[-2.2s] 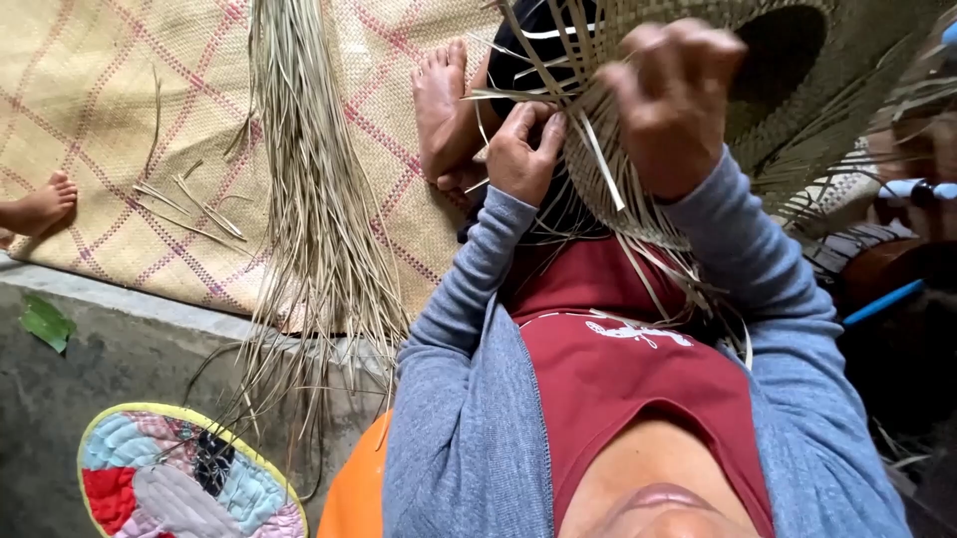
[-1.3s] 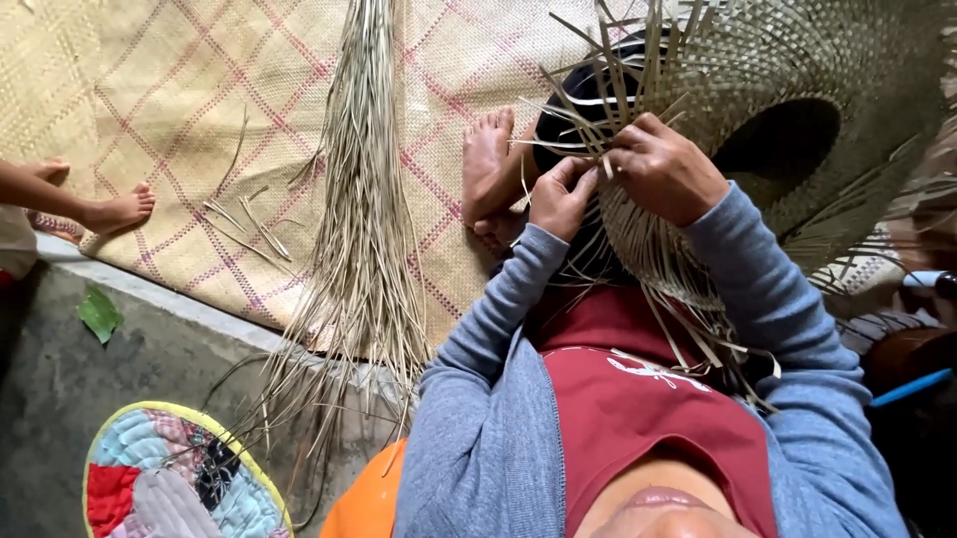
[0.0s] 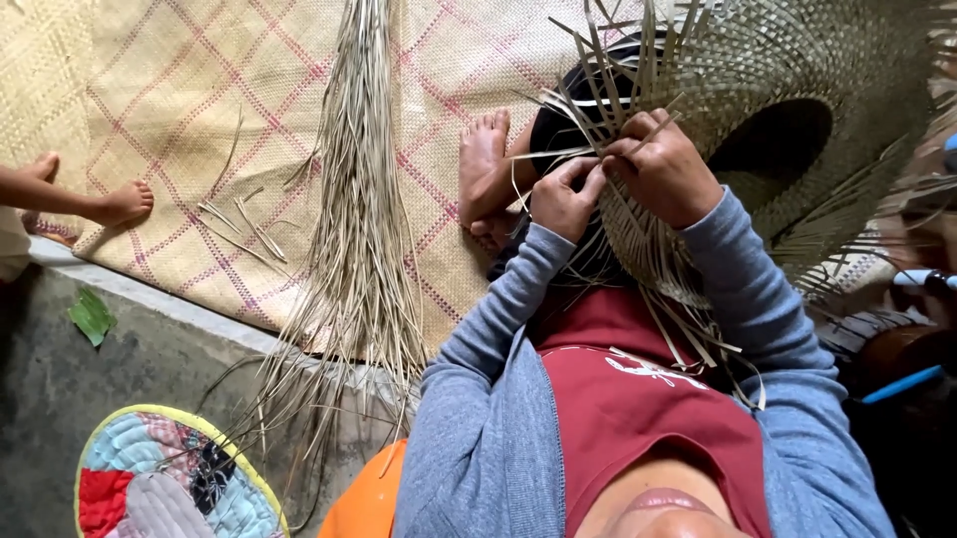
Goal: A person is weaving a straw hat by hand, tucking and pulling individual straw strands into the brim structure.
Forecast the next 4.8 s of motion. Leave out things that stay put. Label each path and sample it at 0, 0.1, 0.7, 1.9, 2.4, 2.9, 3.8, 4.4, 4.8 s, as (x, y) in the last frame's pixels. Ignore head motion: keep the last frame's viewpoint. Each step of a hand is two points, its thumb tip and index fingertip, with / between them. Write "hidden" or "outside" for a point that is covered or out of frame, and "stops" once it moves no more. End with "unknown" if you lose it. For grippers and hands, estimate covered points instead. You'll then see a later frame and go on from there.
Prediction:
partly woven straw hat: (766, 134) (766, 135) (765, 140) (763, 161) (762, 157) (767, 154) (771, 166) (772, 171) (781, 166)
left hand: (603, 174)/(605, 165) (605, 175)/(606, 164) (605, 167)/(601, 170) (604, 170)/(599, 179) (593, 171)/(597, 167) (583, 186)/(595, 169) (603, 183)/(599, 179) stops
right hand: (602, 158)/(608, 155) (603, 158)/(608, 154) (624, 165)/(618, 173) (626, 187)/(626, 180) (606, 191)/(619, 180) (614, 176)/(621, 170) (620, 170)/(631, 166) (657, 137)/(652, 144) (616, 188)/(617, 182)

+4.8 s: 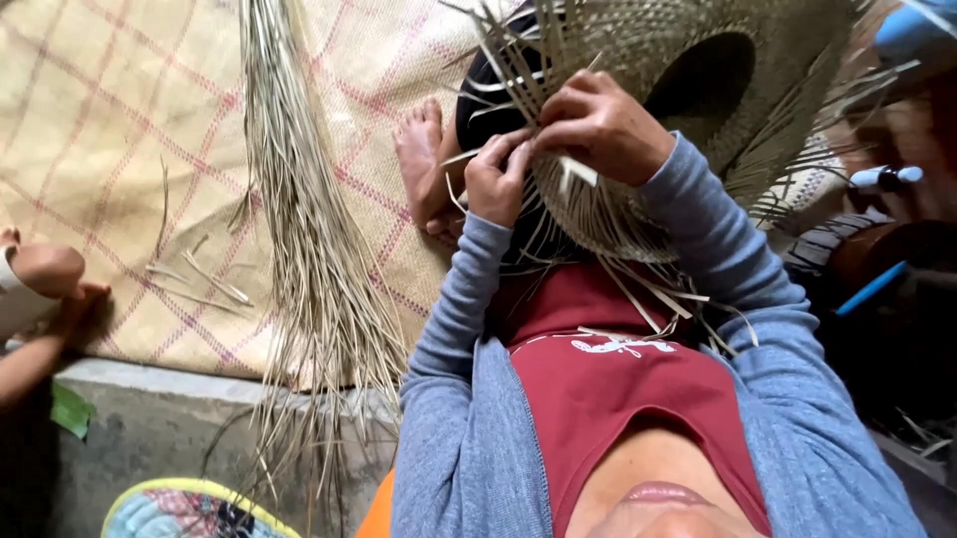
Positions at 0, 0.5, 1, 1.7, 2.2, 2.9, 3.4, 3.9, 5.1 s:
left hand: (528, 147)/(531, 133) (526, 162)/(531, 150) (543, 145)/(538, 126) (534, 139)/(538, 128) (532, 142)/(538, 127) (536, 136)/(537, 129) (546, 141)/(542, 126) (541, 146)/(528, 121) (526, 160)/(528, 145)
right hand: (542, 153)/(541, 146) (530, 132)/(539, 127) (531, 123)/(538, 109) (543, 136)/(542, 124) (549, 150)/(543, 140) (562, 144)/(550, 140) (547, 129)/(557, 117) (557, 143)/(543, 106) (527, 170)/(551, 149)

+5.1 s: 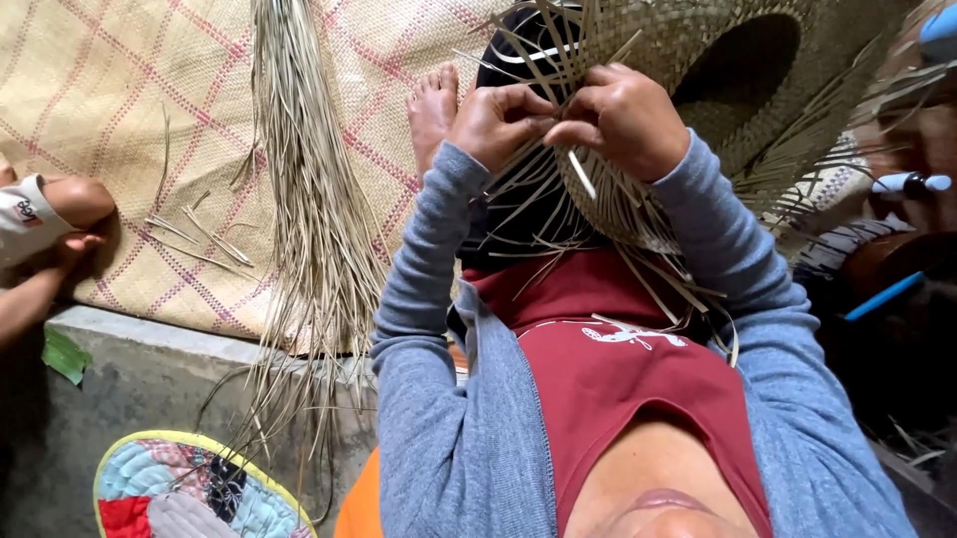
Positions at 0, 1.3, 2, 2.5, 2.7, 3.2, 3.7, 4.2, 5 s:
partly woven straw hat: (733, 82) (742, 78) (736, 59) (737, 63) (739, 65) (742, 81) stops
left hand: (549, 131)/(552, 114) (552, 109)/(553, 110) (554, 97)/(560, 91) (562, 103)/(562, 80) (573, 93)/(568, 85) (575, 107)/(575, 87) (572, 107)/(559, 81) (578, 113)/(577, 96) (469, 30)/(476, 37)
right hand: (550, 141)/(577, 121) (593, 47)/(602, 67) (587, 114)/(569, 109) (569, 82)/(580, 72) (591, 112)/(584, 101) (585, 76)/(592, 58) (603, 110)/(590, 93) (585, 113)/(593, 86) (570, 108)/(590, 109)

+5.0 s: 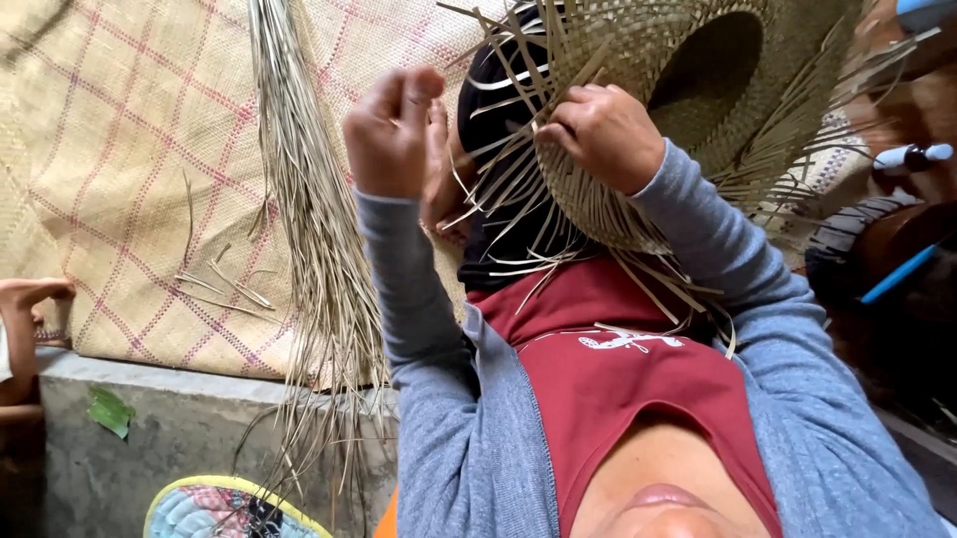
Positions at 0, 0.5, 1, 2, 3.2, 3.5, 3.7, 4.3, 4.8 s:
left hand: (427, 77)/(437, 81) (516, 130)/(507, 122) (521, 118)/(519, 124) (526, 125)/(523, 114) (533, 120)/(529, 116) (546, 122)/(539, 113) (546, 122)/(539, 109) (552, 122)/(544, 112) (544, 115)/(533, 107)
right hand: (540, 130)/(561, 128) (527, 133)/(560, 120) (536, 135)/(548, 128) (554, 69)/(552, 64) (557, 136)/(548, 128) (563, 97)/(559, 95) (559, 93)/(561, 80) (549, 102)/(556, 88) (546, 131)/(553, 129)

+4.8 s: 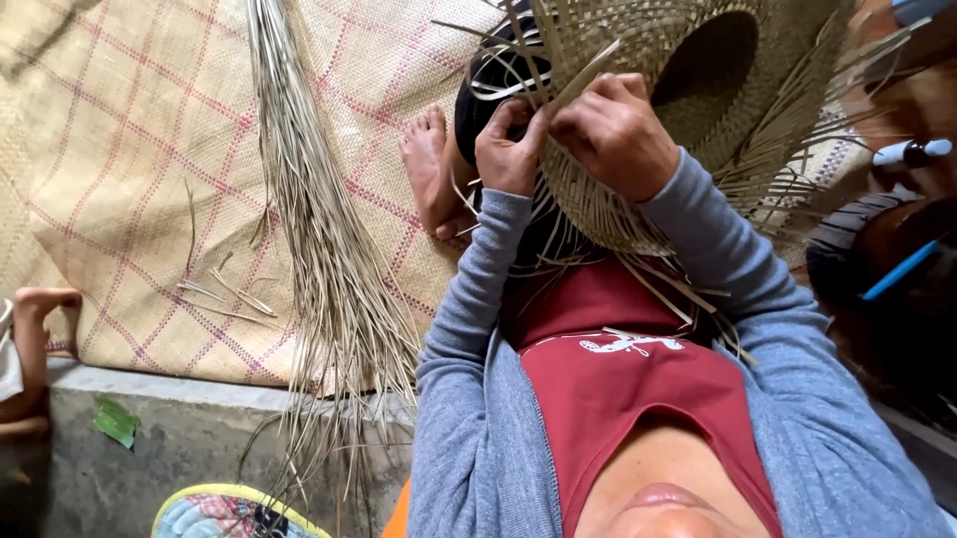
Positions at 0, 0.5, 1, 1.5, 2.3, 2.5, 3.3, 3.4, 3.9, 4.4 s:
partly woven straw hat: (700, 84) (716, 75) (714, 82) (697, 76) (700, 65) (700, 66) (701, 64) stops
left hand: (548, 113)/(537, 106) (540, 102)/(535, 100) (543, 112)/(539, 105) (524, 123)/(526, 116) (529, 120)/(537, 106) (539, 113)/(538, 109) (538, 110)/(541, 94) (536, 106)/(542, 93) (547, 107)/(546, 90) (559, 93)/(555, 81)
right hand: (550, 130)/(557, 128) (562, 88)/(570, 104) (543, 143)/(552, 110) (546, 134)/(565, 125) (553, 97)/(569, 93) (560, 79)/(578, 79) (561, 110)/(551, 106) (559, 109)/(553, 107) (558, 74)/(552, 59) (562, 74)/(564, 68)

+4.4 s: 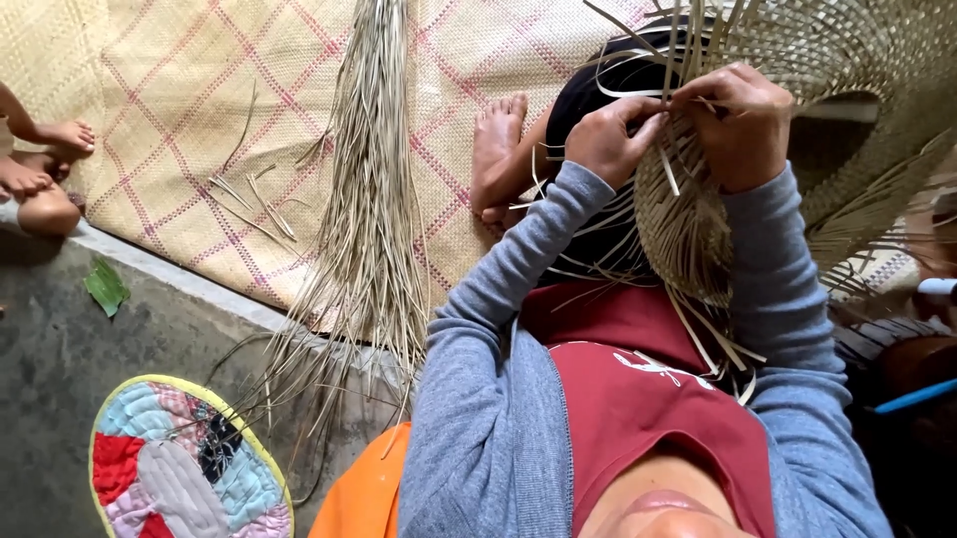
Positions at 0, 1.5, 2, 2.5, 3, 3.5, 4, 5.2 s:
partly woven straw hat: (813, 131) (807, 126) (771, 151) (791, 157) (794, 150) (796, 153) (798, 160) (810, 174)
left hand: (660, 118)/(659, 107) (655, 132)/(645, 134) (621, 175)/(611, 177) (637, 179)/(627, 182) (652, 165)/(634, 158) (650, 169)/(640, 161) (643, 173)/(634, 163) (631, 172)/(633, 167)
right hand: (677, 100)/(684, 93) (655, 254)/(639, 244) (655, 302)/(603, 284) (633, 200)/(636, 196) (644, 177)/(654, 160) (641, 182)/(650, 149) (647, 214)/(661, 183) (659, 169)/(666, 163)

